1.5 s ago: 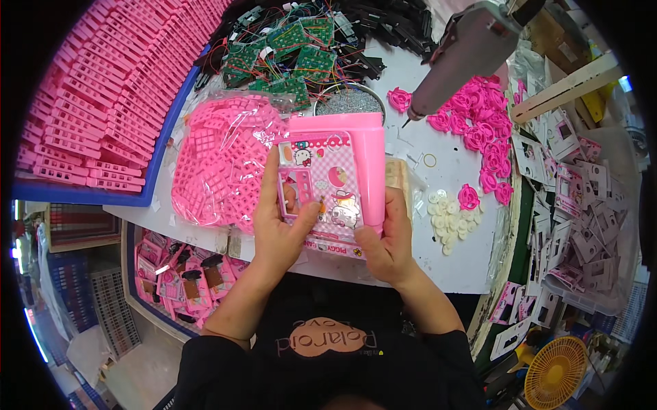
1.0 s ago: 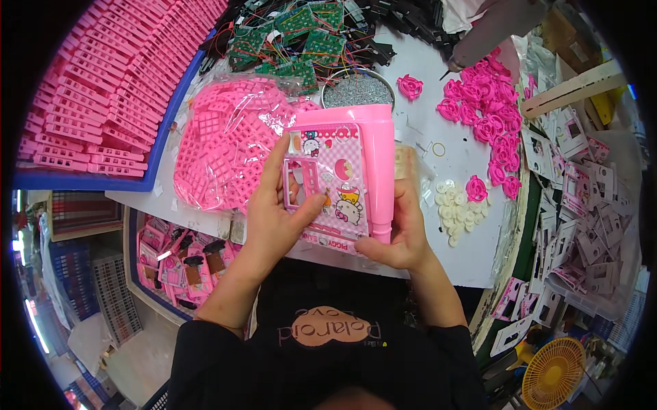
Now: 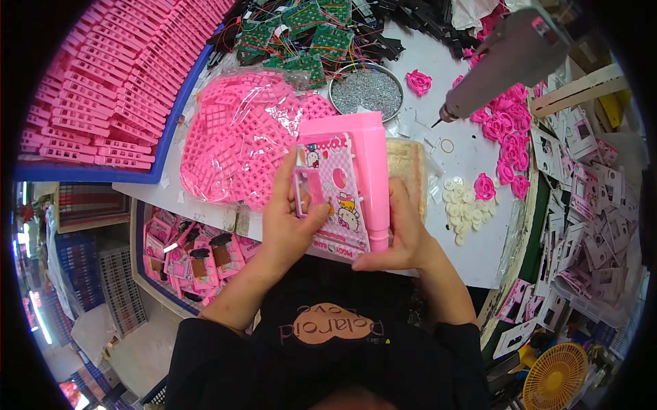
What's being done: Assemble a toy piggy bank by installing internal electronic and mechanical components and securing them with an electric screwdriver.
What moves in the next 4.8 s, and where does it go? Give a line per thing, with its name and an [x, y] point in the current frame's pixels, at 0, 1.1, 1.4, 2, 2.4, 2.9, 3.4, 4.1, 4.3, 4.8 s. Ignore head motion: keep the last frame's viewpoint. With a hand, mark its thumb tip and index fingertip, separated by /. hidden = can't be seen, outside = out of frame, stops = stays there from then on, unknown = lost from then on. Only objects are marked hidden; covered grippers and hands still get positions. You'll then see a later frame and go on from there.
pink plastic door frame: [374, 174] [363, 166] [360, 170] [365, 172] [364, 173] [373, 171] [407, 174] [415, 185] [431, 193] [425, 173]
Hello Kitty printed door panel: [334, 195] [312, 186] [317, 183] [317, 190] [320, 192] [329, 190] [346, 192] [350, 209] [361, 219] [360, 189]
left hand: [324, 206]/[290, 152] [268, 153]/[274, 137] [299, 169]/[262, 123] [305, 184]/[270, 133] [309, 188]/[275, 139] [306, 173]/[283, 139] [291, 143]/[308, 158] [301, 199]/[305, 202] [311, 208]/[310, 201] [322, 137]/[328, 155]
right hand: [353, 259]/[359, 181] [346, 260]/[355, 184] [344, 259]/[354, 186] [342, 261]/[357, 188] [343, 263]/[356, 191] [360, 249]/[369, 181] [380, 246]/[391, 192] [379, 242]/[377, 207] [399, 217]/[403, 182] [395, 212]/[396, 178]

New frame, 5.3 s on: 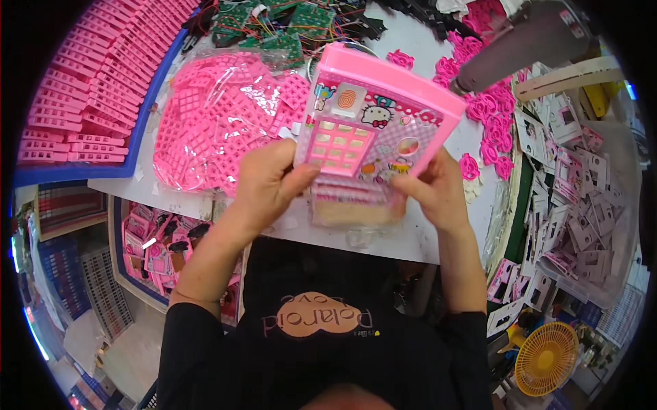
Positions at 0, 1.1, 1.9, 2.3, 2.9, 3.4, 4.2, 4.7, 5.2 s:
pink plastic door frame: [441, 133] [403, 161] stops
Hello Kitty printed door panel: [370, 141] [364, 162] stops
gray electric screwdriver: [518, 46] [518, 46] [518, 46] [518, 46] [518, 46] [518, 46] [514, 90] [506, 196] [497, 173]
small white plastic disc: hidden hidden [375, 195] [374, 214] hidden hidden hidden [384, 174] [384, 174]
left hand: [324, 165]/[318, 157] [355, 215]/[367, 191] [370, 201]/[365, 217] [371, 217]/[365, 223] [325, 180]/[329, 168] [348, 68]/[345, 67] [376, 172]/[377, 166] [380, 209]/[382, 203] [374, 203]/[381, 181]
right hand: [398, 174]/[400, 143] [459, 159]/[457, 147] [383, 217]/[381, 204] [374, 222]/[381, 211] [387, 175]/[390, 168] [390, 173]/[395, 168] [472, 105]/[457, 38] [458, 233]/[477, 167] [433, 166]/[450, 134]

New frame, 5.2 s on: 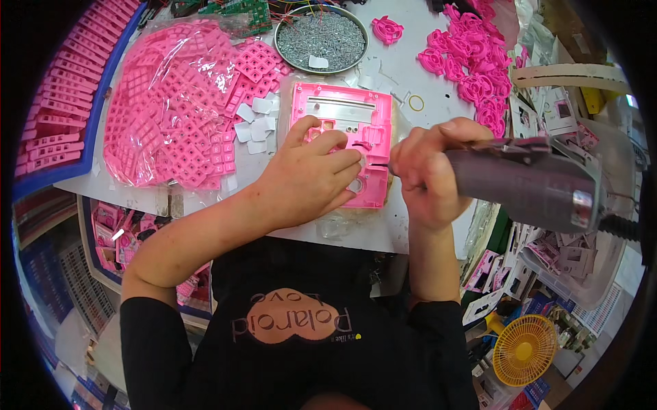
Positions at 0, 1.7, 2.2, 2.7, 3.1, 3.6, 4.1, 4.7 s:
gray electric screwdriver: [503, 179] outside stops
pink keypad button grid: hidden [311, 200] [316, 144] hidden hidden hidden hidden hidden
left hand: [347, 191]/[356, 166] [285, 171]/[303, 170] [228, 190]/[244, 157] [148, 32]/[160, 15] [192, 0]/[178, 6] outside outside [141, 42]/[127, 46]
right hand: [423, 160]/[448, 123] [331, 197]/[325, 180] [321, 132]/[320, 111] [309, 221]/[310, 148] [313, 222]/[313, 148] [314, 215]/[309, 147] [314, 215]/[308, 147] [301, 195]/[281, 123]

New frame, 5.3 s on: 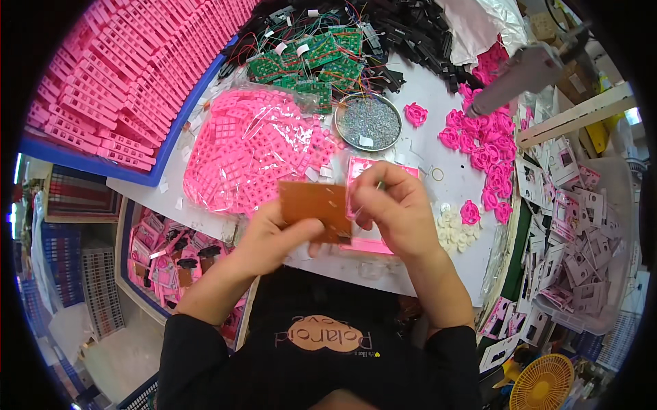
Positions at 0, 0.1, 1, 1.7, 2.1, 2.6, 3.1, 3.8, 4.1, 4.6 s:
gray electric screwdriver: [518, 77] [518, 77] [518, 77] [518, 77] [518, 77] [518, 77] [518, 77] [518, 77] [518, 77] [469, 88]
brown-backed circuit board with wires: [314, 210] [293, 195] [289, 217] [297, 218] [330, 258] [368, 237] [369, 202] [365, 193] [368, 200] [368, 200]
thin white wire tie: hidden [353, 192] [334, 203] [346, 230] hidden hidden hidden hidden hidden hidden
left hand: [315, 222]/[329, 210] [295, 207]/[311, 201] [288, 226]/[304, 221] [297, 227]/[315, 225] [330, 266]/[344, 260] [349, 279]/[362, 256] [331, 278]/[341, 241] [356, 259]/[364, 214] [353, 229]/[359, 206] [360, 120]/[357, 118]
right hand: [361, 193]/[358, 187] [377, 188]/[374, 185] [330, 201]/[325, 204] [364, 231]/[359, 229] [439, 299]/[450, 276] [380, 236]/[367, 212] [373, 195]/[365, 180] [370, 229]/[369, 200] [421, 177]/[423, 154] [436, 83]/[433, 63]

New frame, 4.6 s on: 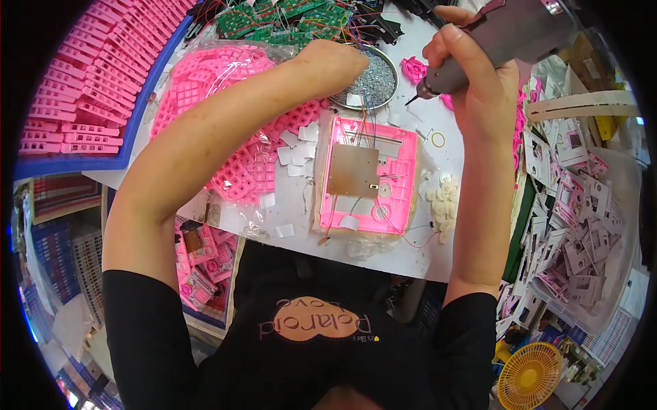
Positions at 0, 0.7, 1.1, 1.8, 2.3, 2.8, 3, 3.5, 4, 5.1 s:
gray electric screwdriver: [498, 41] [513, 255] [509, 254] [494, 244] [481, 160] [475, 155] [492, 196] [496, 196] [455, 189] [478, 211]
left hand: [348, 74]/[344, 72] [353, 215]/[354, 207] [347, 223]/[345, 215] [346, 220]/[338, 213] [349, 203]/[342, 195] [344, 205]/[343, 197] [346, 199]/[350, 190] [358, 167]/[358, 158] [346, 79]/[340, 75] [337, 204]/[336, 196]
right hand: [448, 31]/[441, 9] [459, 283]/[467, 222] [446, 287]/[458, 227] [409, 251]/[421, 197] [398, 146]/[410, 127] [393, 151]/[403, 126] [425, 196]/[426, 153] [423, 195]/[423, 157] [365, 189]/[379, 163] [392, 218]/[399, 178]

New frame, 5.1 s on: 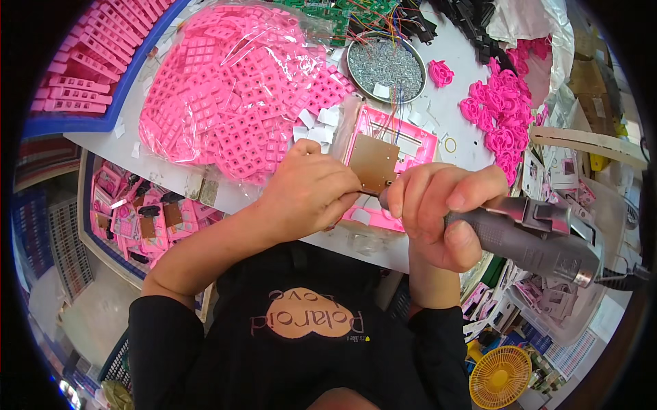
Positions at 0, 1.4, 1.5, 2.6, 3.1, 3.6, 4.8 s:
gray electric screwdriver: [508, 234] [560, 90] stops
left hand: [353, 197]/[355, 189] [366, 182]/[371, 169] [364, 184]/[367, 171] [356, 184]/[361, 172] [357, 191]/[361, 183] stops
right hand: [452, 234]/[463, 196] [382, 185]/[382, 165] [382, 184]/[381, 166] [384, 186]/[383, 177] [382, 188]/[379, 180] [380, 188]/[379, 180] [378, 196]/[381, 190]

